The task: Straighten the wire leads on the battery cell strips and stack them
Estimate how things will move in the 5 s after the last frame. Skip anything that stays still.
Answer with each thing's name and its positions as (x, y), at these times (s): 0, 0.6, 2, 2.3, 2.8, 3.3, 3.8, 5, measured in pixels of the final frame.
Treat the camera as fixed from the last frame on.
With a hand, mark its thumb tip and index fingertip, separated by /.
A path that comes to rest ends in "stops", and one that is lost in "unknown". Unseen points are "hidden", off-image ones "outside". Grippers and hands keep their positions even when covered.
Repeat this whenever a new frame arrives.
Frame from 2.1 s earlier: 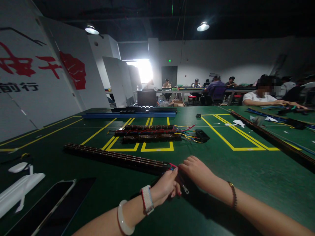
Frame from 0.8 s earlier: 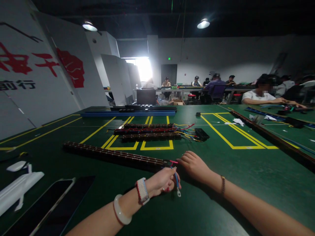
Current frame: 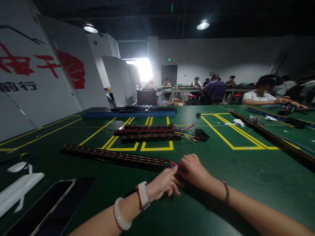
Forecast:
right hand: (181, 170)/(181, 168) (180, 172)/(179, 173) (185, 173)/(181, 171) (184, 166)/(179, 164) (183, 165)/(178, 161) (184, 165)/(177, 160) (184, 164)/(177, 160) (179, 172)/(179, 171)

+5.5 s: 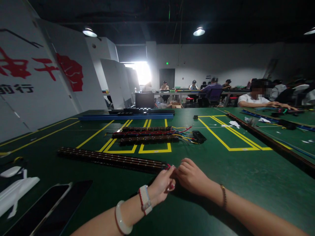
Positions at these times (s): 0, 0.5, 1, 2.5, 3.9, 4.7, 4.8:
long dark cell strip with red and blue leads: (113, 160) (114, 160) (115, 160) (114, 159) (149, 148) stops
left hand: (176, 166)/(174, 173) (176, 165)/(175, 177) (178, 169)/(178, 176) (184, 183)/(177, 197) (145, 153)/(144, 140) (151, 150)/(147, 138) (152, 149)/(147, 138)
right hand: (177, 177)/(178, 175) (175, 178)/(178, 175) (180, 170)/(173, 164) (184, 159)/(178, 157) (198, 145)/(200, 141) (156, 130)/(160, 128) (157, 130)/(160, 129)

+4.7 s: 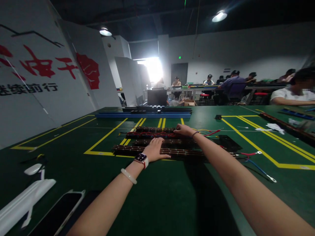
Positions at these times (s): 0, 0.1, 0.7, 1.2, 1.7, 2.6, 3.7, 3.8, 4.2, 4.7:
long dark cell strip with red and blue leads: (165, 153) (166, 153) (173, 154) (184, 163) (250, 180) (293, 188) outside outside outside outside
bunch of dark cell strips with multicolored leads: (159, 136) (160, 136) (162, 140) (183, 150) (271, 171) outside outside outside outside outside
left hand: (171, 157)/(164, 141) (171, 156)/(165, 141) (175, 159)/(170, 143) (188, 173)/(186, 151) (256, 193)/(252, 163) (192, 204)/(194, 179) (181, 204)/(186, 185) (180, 203)/(186, 184) (180, 203)/(185, 185) (180, 203)/(185, 187)
right hand: (174, 132)/(177, 129) (174, 132)/(178, 130) (174, 137)/(180, 135) (191, 147)/(199, 144) (274, 170)/(292, 179) (284, 187)/(257, 168) outside/(310, 158) outside outside outside

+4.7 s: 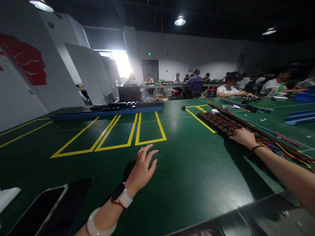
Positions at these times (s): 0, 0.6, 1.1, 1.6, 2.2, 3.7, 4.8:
long dark cell strip with red and blue leads: (231, 134) (182, 131) (117, 149) (113, 154) (116, 156) (102, 156) (101, 156)
left hand: (155, 161)/(158, 152) (157, 165)/(159, 150) (155, 172)/(155, 168) (156, 169)/(156, 165) (149, 157)/(148, 144) (166, 151)/(169, 154) (166, 151)/(172, 156)
right hand: (229, 137)/(234, 137) (186, 134)/(188, 132) (126, 153)/(127, 148) (133, 145)/(131, 139) (179, 153)/(179, 150) (169, 158)/(169, 157) (169, 149)/(173, 149)

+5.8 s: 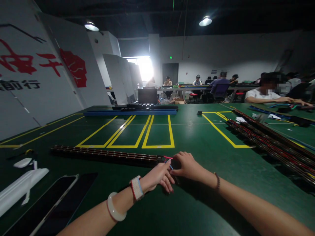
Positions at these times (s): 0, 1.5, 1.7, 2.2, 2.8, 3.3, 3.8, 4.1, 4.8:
left hand: (172, 159)/(174, 170) (170, 161)/(175, 170) (169, 161)/(175, 169) (166, 158)/(172, 168) (170, 157)/(173, 170) (171, 159)/(174, 162) (171, 161)/(172, 166) stops
right hand: (171, 171)/(173, 159) (178, 158)/(183, 160) (176, 159)/(181, 160) (176, 159)/(181, 161) (170, 172)/(172, 154) (173, 165)/(175, 166) (169, 173)/(173, 167) (175, 167)/(180, 169) (176, 156)/(181, 158)

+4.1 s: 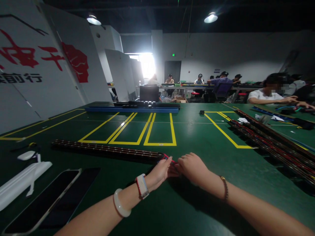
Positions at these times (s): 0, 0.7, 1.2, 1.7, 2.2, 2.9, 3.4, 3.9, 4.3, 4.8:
long dark cell strip with red and blue leads: (108, 151) (108, 151) (109, 151) (107, 150) (105, 149) (109, 143) (108, 148) stops
left hand: (174, 158)/(177, 165) (172, 156)/(177, 163) (173, 158)/(173, 171) (171, 156)/(172, 164) (174, 156)/(176, 160) (173, 158)/(174, 161) (174, 158)/(176, 168) (174, 159)/(175, 172) (173, 157)/(176, 163) (174, 159)/(173, 172)
right hand: (177, 164)/(182, 167) (178, 154)/(183, 156) (178, 154)/(181, 154) (176, 161)/(175, 157) (176, 164)/(176, 164) (177, 166)/(175, 162) (176, 163)/(181, 166) (177, 153)/(181, 154) stops

